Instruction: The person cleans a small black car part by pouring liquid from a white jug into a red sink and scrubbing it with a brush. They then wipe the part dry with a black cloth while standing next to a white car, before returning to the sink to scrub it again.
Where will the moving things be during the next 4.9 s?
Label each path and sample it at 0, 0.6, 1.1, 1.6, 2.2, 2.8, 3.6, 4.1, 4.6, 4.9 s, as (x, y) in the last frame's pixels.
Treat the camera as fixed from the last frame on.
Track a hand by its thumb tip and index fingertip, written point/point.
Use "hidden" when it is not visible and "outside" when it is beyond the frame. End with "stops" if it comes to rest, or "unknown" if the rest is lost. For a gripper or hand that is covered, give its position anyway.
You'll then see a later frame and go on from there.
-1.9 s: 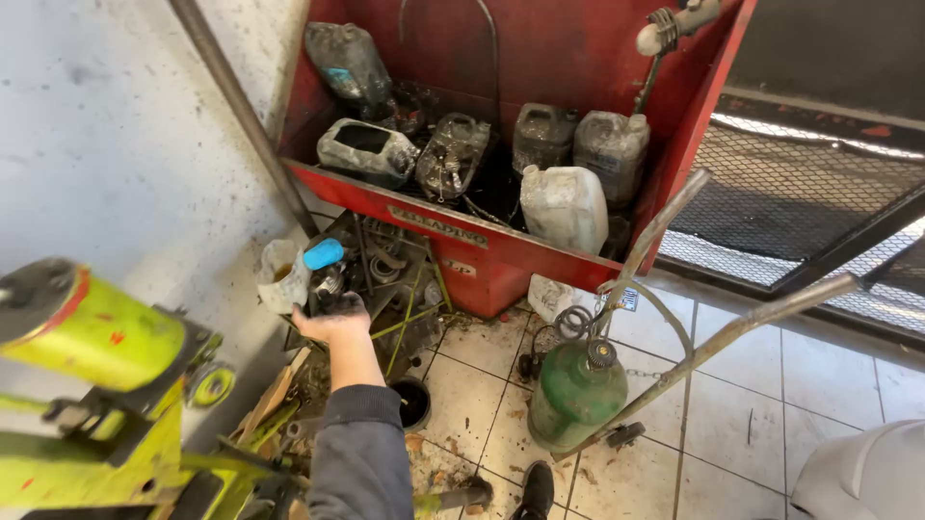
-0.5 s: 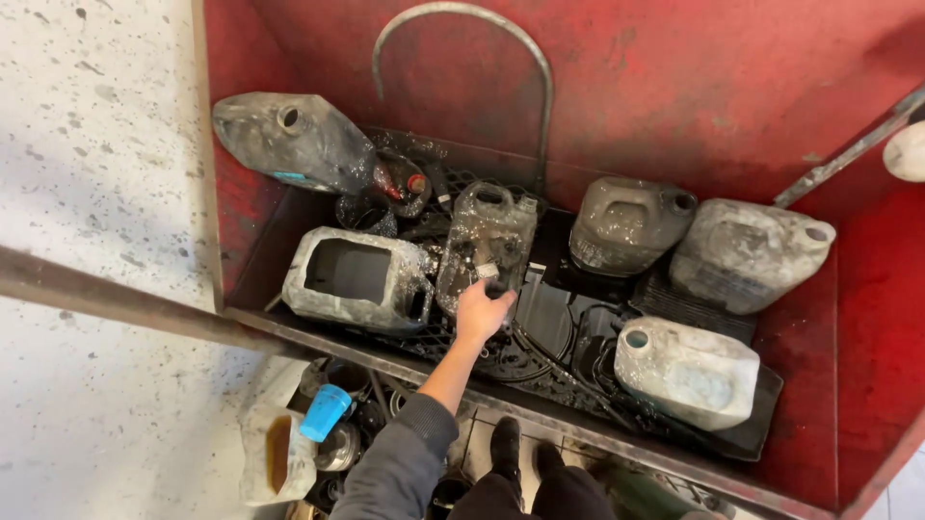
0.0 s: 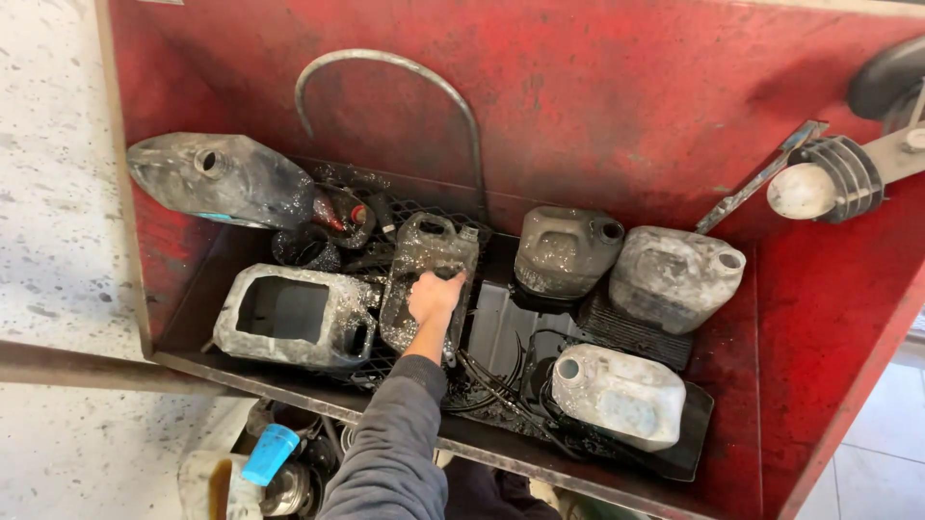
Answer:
small black car part: (452, 273) (449, 286) (462, 302) (484, 312) (519, 335) (498, 309) (492, 295) (499, 299) stops
white plastic jug: (619, 396) (619, 396) (658, 357) (680, 338) (689, 310) (693, 302) (607, 321) (571, 323) (554, 329) (547, 329)
left hand: (464, 273)/(434, 281) (431, 278)/(439, 283) (442, 298)/(447, 303) (464, 317)/(470, 314) (499, 339)/(495, 327) (484, 324)/(480, 310) (473, 318)/(468, 308) (474, 326)/(470, 330) (479, 325)/(472, 330) (482, 327)/(476, 330)

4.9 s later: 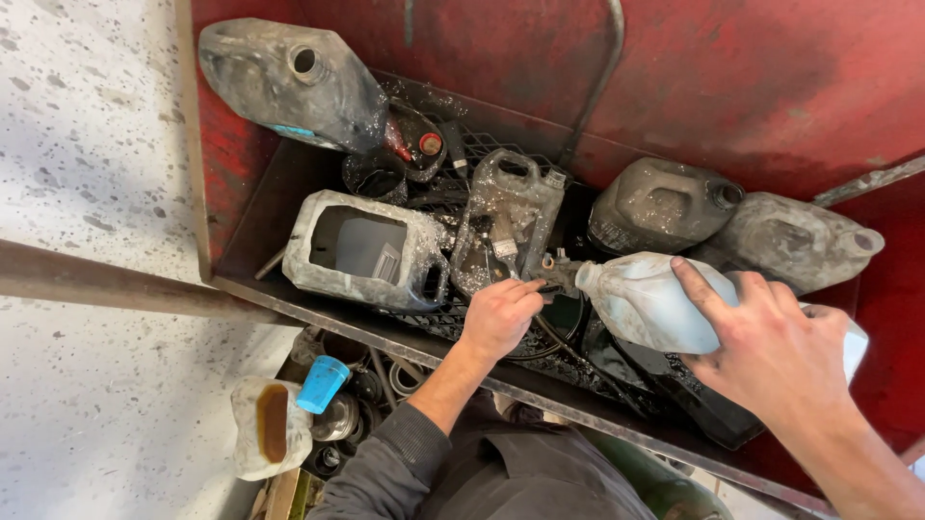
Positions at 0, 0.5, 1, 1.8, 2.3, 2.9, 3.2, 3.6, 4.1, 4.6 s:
small black car part: (556, 273) (554, 271) (548, 270) (554, 271) (531, 255) (510, 246) (520, 250) (536, 252) stops
white plastic jug: (679, 305) (672, 302) (663, 297) (685, 298) (754, 322) (746, 312) (719, 296) (683, 294) (677, 297) (675, 293)
left hand: (537, 300)/(532, 303) (539, 298)/(537, 303) (535, 300)/(536, 302) (527, 295)/(521, 298) (511, 265)/(494, 272) (492, 253)/(468, 265) (508, 256)/(483, 258) (527, 257)/(510, 263) (537, 257)/(500, 252) (547, 258)/(516, 257)
right hand: (702, 356)/(676, 266) (694, 356)/(667, 260) (689, 350)/(648, 256) (703, 348)/(711, 250) (759, 348)/(842, 322) (755, 342)/(826, 306) (731, 345)/(772, 271) (701, 349)/(699, 259) (684, 345)/(681, 257) (678, 342)/(668, 249)

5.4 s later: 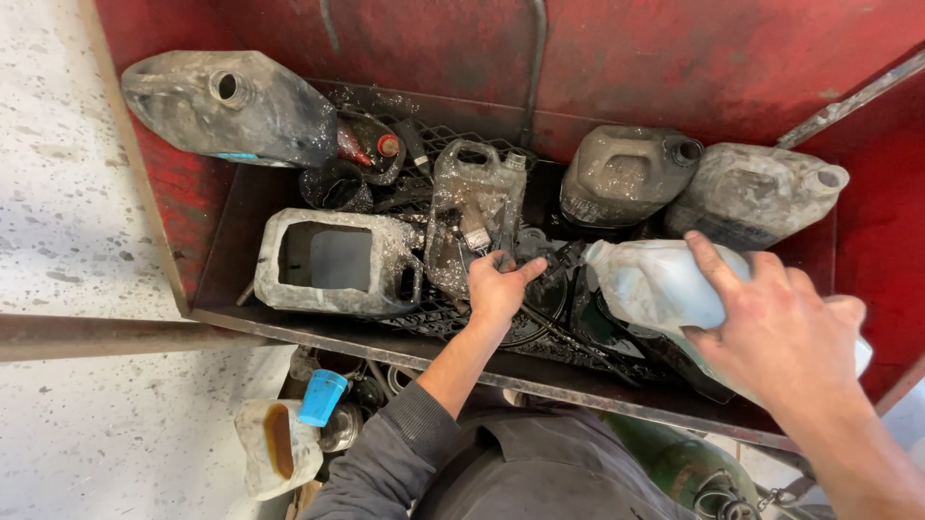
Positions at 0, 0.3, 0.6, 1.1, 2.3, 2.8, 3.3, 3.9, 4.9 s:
small black car part: (546, 260) (552, 265) (530, 279) (511, 272) (494, 268) (502, 264) (503, 265) (504, 269) (493, 286)
white plastic jug: (682, 292) (738, 306) (745, 326) (723, 322) (665, 332) (726, 336) (699, 356) (718, 384) (718, 384)
black-handled brush: (477, 235) (477, 235) (477, 235) (477, 235) (477, 235) (477, 235) (477, 235) (515, 236) (499, 246)
left hand: (543, 261)/(511, 256) (535, 277)/(504, 291) (521, 308)/(501, 320) (494, 298)/(481, 307) (480, 292)/(456, 312) (484, 285)/(458, 308) (486, 285)/(457, 310) (497, 287)/(474, 307) (477, 312)/(468, 320)
right hand: (692, 332)/(693, 238) (749, 328)/(833, 270) (754, 353)/(843, 328) (752, 341)/(832, 298) (649, 354)/(675, 279) (814, 356)/(819, 327) (761, 415)/(756, 328) (543, 285)/(572, 268) (614, 260)/(627, 244)

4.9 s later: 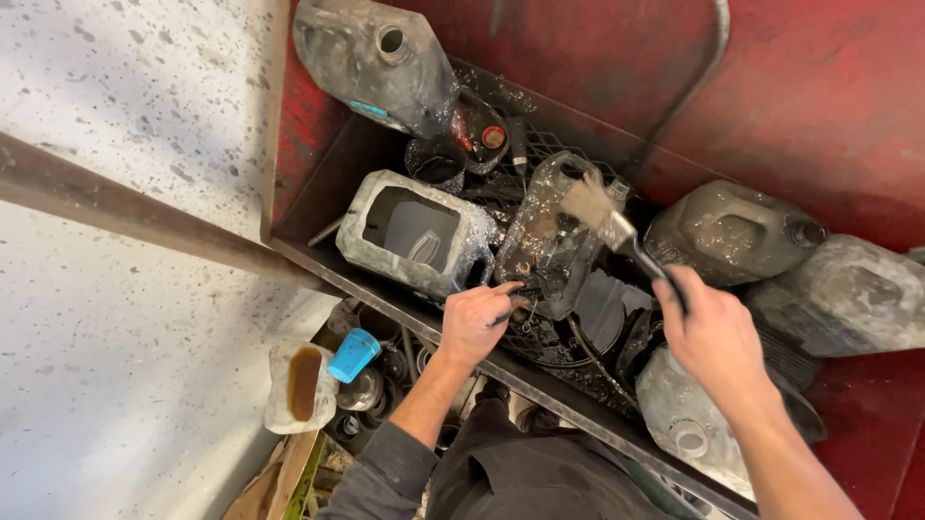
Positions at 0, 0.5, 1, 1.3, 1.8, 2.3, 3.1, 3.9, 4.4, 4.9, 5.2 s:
small black car part: (533, 283) (543, 300) (512, 265) (513, 271) (505, 256) (509, 241) (496, 250) (521, 255) (541, 282) (554, 286) (546, 286)
black-handled brush: (617, 231) (616, 312) (645, 270) (625, 275) (607, 275) (582, 291) (562, 274) (631, 270) (619, 273) (617, 278) (605, 281)
left hand: (511, 305)/(503, 310) (515, 319)/(527, 313) (508, 273)/(485, 294) (502, 276)/(480, 288) (489, 260)/(474, 269) (482, 256)/(462, 266) (477, 258)/(459, 269) (481, 270)/(467, 281) (504, 291)/(504, 295) (524, 304)/(530, 282) (531, 306)/(527, 290)
right hand: (659, 283)/(670, 272) (651, 349)/(664, 342) (662, 326)/(676, 318) (639, 335)/(653, 326) (608, 327)/(616, 322) (589, 337)/(595, 336) (577, 319)/(587, 322) (639, 318)/(640, 320) (629, 323)/(630, 335) (630, 330)/(632, 340) (621, 331)/(623, 335)

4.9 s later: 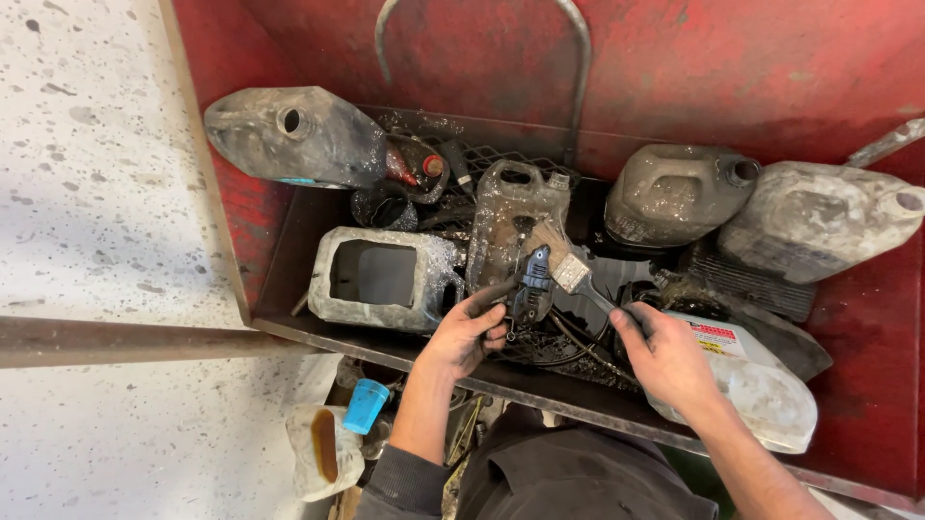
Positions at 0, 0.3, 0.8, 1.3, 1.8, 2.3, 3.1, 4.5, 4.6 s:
small black car part: (533, 283) (530, 283) (521, 297) (519, 296) (512, 290) (507, 285) (498, 282) (656, 344) (680, 350)
black-handled brush: (571, 272) (564, 274) (552, 283) (577, 288) (557, 262) (578, 254) (557, 271) hidden hidden
left hand: (504, 308)/(511, 283) (514, 307)/(514, 290) (515, 304)/(502, 295) (509, 309)/(498, 297) (505, 310)/(500, 308) (501, 304)/(498, 302) (492, 299)/(487, 296) (630, 374)/(629, 348) (656, 374)/(652, 340)
right hand: (613, 315)/(623, 323) (606, 317)/(614, 319) (614, 326)/(623, 306) (651, 323)/(631, 298) (633, 307)/(633, 292) (626, 289)/(644, 284) (724, 254)/(626, 280) outside/(801, 509) outside

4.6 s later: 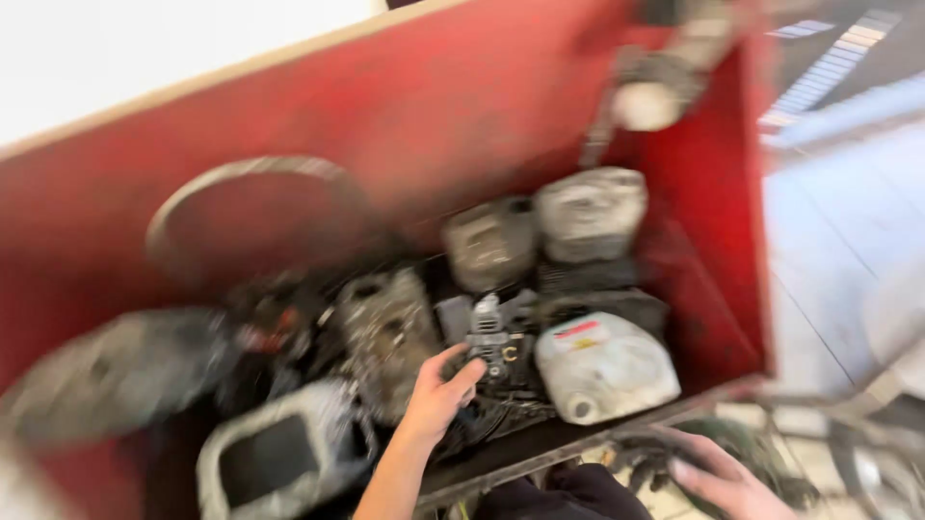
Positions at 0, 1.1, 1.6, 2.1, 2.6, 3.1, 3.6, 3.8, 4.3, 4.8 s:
small black car part: (491, 339) hidden hidden hidden outside outside hidden hidden hidden hidden

